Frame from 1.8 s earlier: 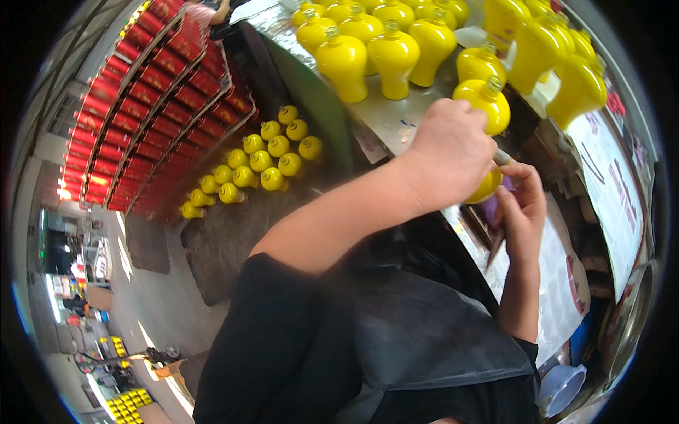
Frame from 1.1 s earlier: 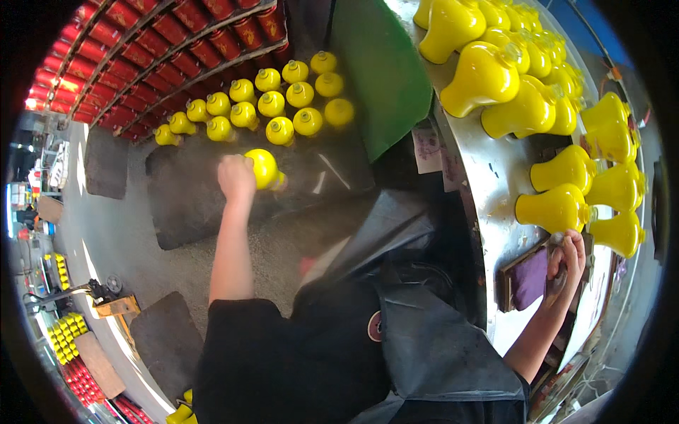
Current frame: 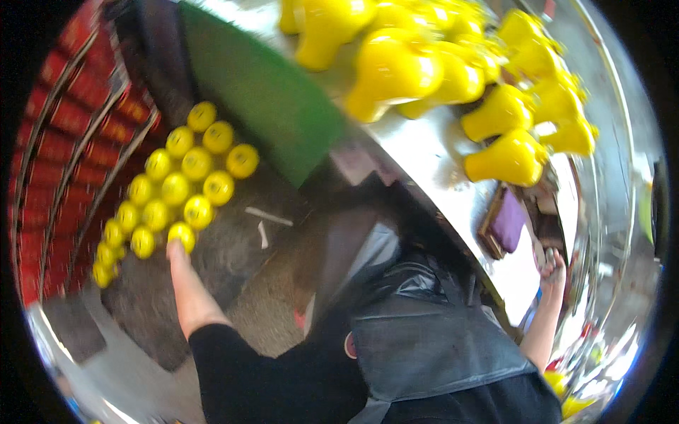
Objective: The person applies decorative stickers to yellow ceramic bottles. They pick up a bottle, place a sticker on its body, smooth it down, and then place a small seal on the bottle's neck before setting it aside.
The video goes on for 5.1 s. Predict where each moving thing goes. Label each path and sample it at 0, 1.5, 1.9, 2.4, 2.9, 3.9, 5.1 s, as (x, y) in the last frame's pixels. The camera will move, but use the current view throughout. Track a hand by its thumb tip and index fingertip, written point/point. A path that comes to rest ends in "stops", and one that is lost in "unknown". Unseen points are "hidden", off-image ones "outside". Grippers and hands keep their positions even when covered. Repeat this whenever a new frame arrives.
yellow ceramic bottle: (181, 237) (188, 257) (188, 257) hidden hidden hidden hidden
yellow ceramic bottle: (509, 160) (537, 213) (516, 193) (514, 196) (513, 194) (511, 187) (535, 197)
flat brown scraper: hidden (572, 241) (527, 252) (521, 252) (534, 246) (518, 284) (516, 272)
red and purple patterned sticker strip: (537, 258) (537, 258) (537, 258) (537, 258) (537, 258) (535, 256) (529, 242)
left hand: (174, 231)/(172, 236) (532, 241)/(554, 173) (525, 204)/(515, 160) (526, 211)/(516, 176) (519, 210)/(515, 173) (519, 202)/(509, 172) (527, 258)/(518, 255)
right hand: (556, 251)/(553, 252) (580, 199)/(573, 190) (536, 217)/(539, 199) (528, 220)/(532, 202) (545, 215)/(547, 206) (535, 267)/(536, 262) (527, 250)/(525, 251)

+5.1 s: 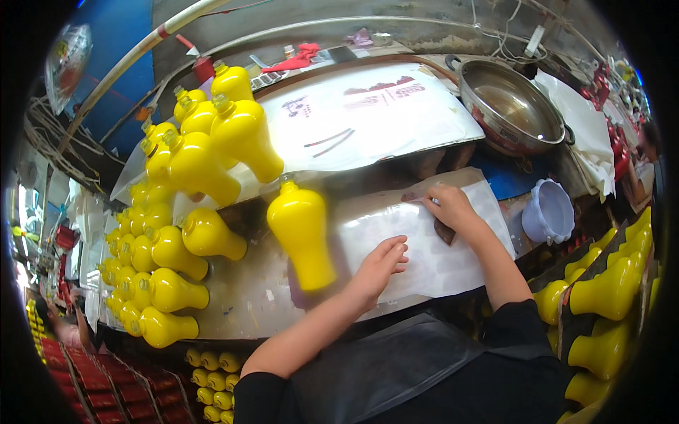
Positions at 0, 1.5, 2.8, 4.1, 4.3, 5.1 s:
flat brown scraper: (445, 230) (404, 323) (380, 291) (357, 216) (381, 261) (370, 299)
red and purple patterned sticker strip: (416, 197) (337, 303) (322, 274) stops
left hand: (400, 247)/(405, 240) (307, 307)/(294, 283) (295, 277)/(280, 255) (304, 252)/(286, 227) (304, 268)/(287, 240) (311, 272)/(293, 242)
right hand: (427, 201)/(429, 201) (378, 281)/(374, 277) (356, 259)/(359, 243) (328, 183)/(303, 175) (343, 223)/(341, 210) (332, 269)/(337, 230)

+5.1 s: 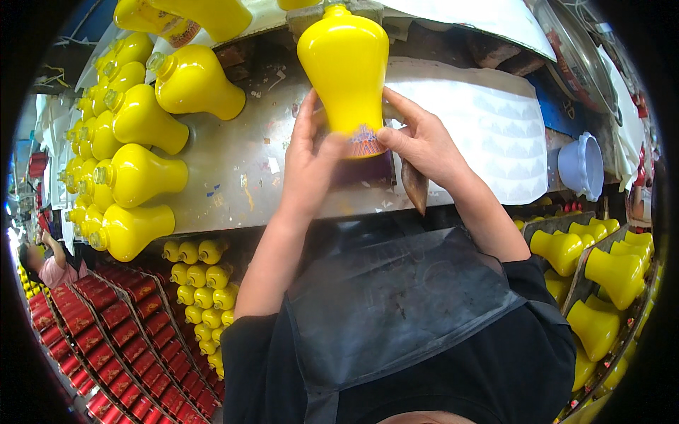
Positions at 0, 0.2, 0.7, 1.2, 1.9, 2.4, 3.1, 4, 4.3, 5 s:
flat brown scraper: (415, 185) (412, 184) (411, 183) (384, 126) (406, 190) (403, 186) (404, 188) (403, 120) (406, 112) (386, 188)
left hand: (346, 136)/(318, 95) (350, 138)/(318, 94) (349, 138)/(318, 95) (359, 147)/(313, 94) (338, 170)/(322, 133) (349, 171)/(327, 132) (353, 180)/(336, 137) (359, 182)/(333, 138) stops
right hand: (374, 137)/(379, 88) (368, 139)/(379, 90) (369, 137)/(379, 92) (394, 119)/(389, 99) (385, 141)/(394, 105) (369, 136)/(391, 87) (377, 134)/(386, 90) (407, 122)/(410, 97) (414, 111)/(415, 91) (372, 155)/(383, 95)

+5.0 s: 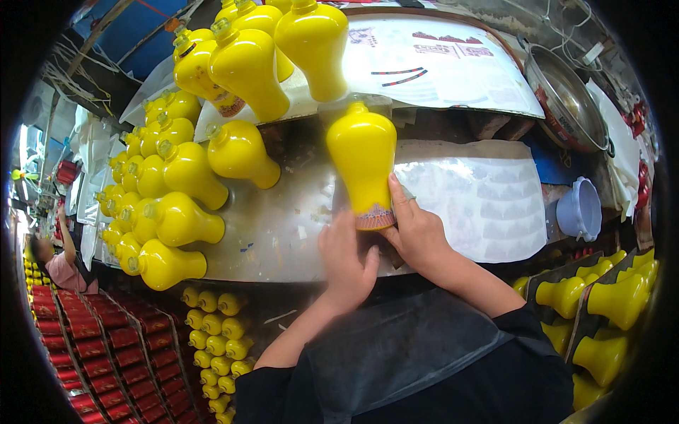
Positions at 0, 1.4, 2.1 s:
flat brown scraper: (395, 254) (414, 253) (423, 252)
left hand: (371, 248)/(349, 212) (374, 216)/(348, 169) (371, 218)/(340, 176)
right hand: (385, 227)/(393, 176) (391, 217)/(395, 168) (395, 213)/(396, 220)

